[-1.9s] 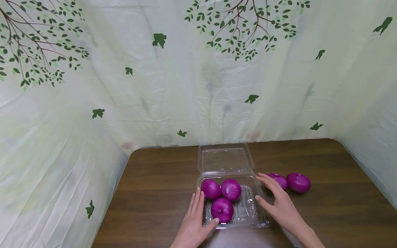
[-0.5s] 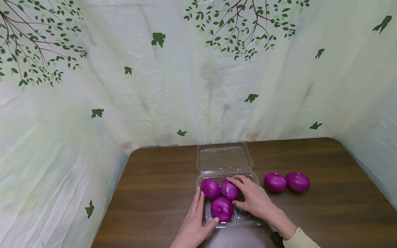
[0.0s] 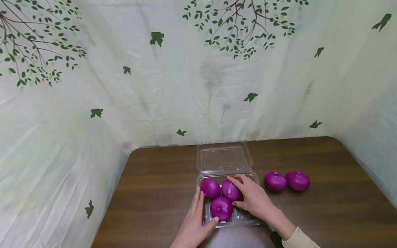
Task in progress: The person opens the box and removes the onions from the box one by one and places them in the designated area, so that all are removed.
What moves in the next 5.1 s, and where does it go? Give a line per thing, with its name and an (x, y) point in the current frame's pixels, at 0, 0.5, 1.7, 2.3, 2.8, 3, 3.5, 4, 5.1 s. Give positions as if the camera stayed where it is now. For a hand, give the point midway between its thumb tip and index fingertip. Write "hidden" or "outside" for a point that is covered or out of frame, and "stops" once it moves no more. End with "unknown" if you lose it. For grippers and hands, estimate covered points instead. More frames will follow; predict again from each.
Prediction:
purple onion: (231, 189) (234, 187) (242, 180) (259, 183) (271, 186) (277, 187) (290, 187) (304, 186) (327, 182)
right hand: (224, 190) (227, 188) (235, 179) (250, 182) (261, 186) (267, 187) (281, 187) (297, 185) (317, 179)

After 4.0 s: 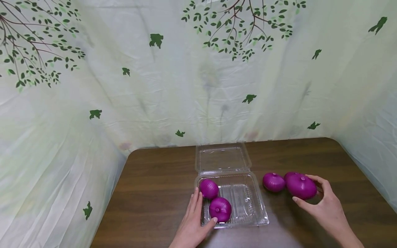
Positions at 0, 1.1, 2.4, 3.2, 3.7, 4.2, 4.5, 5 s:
purple onion: (302, 187) (325, 182) (318, 181) stops
right hand: (295, 186) (315, 180) (312, 179) (284, 184) (261, 191) (238, 201) (227, 204) (213, 206)

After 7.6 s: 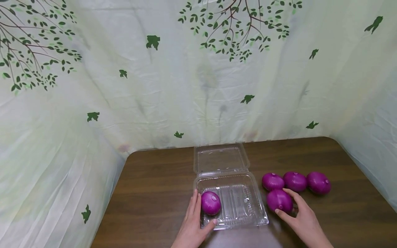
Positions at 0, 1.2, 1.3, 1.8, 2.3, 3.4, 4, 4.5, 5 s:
right hand: (272, 198) (275, 202) (275, 202) (274, 200) (255, 200) (215, 207) (205, 204) (202, 203) (205, 199)

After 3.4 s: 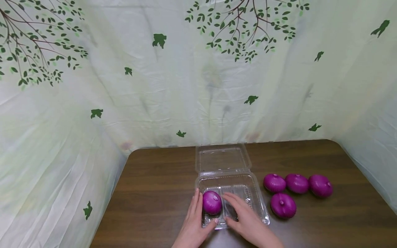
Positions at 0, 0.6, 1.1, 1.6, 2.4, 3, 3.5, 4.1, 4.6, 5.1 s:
purple onion: (212, 203) (212, 203) (212, 202) (216, 199) (225, 201) (241, 209) (258, 212) (272, 214) (283, 216) (299, 210)
right hand: (217, 206) (207, 204) (204, 203) (207, 199) (216, 201) (230, 206) (247, 211) (262, 213) (275, 212) (290, 209)

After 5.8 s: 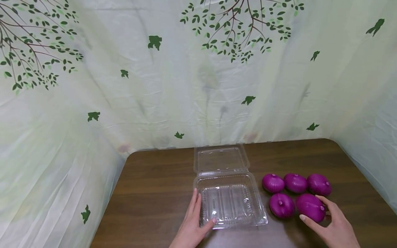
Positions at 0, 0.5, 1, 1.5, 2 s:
right hand: (305, 205) (305, 206) (300, 204) (299, 205) (292, 194)

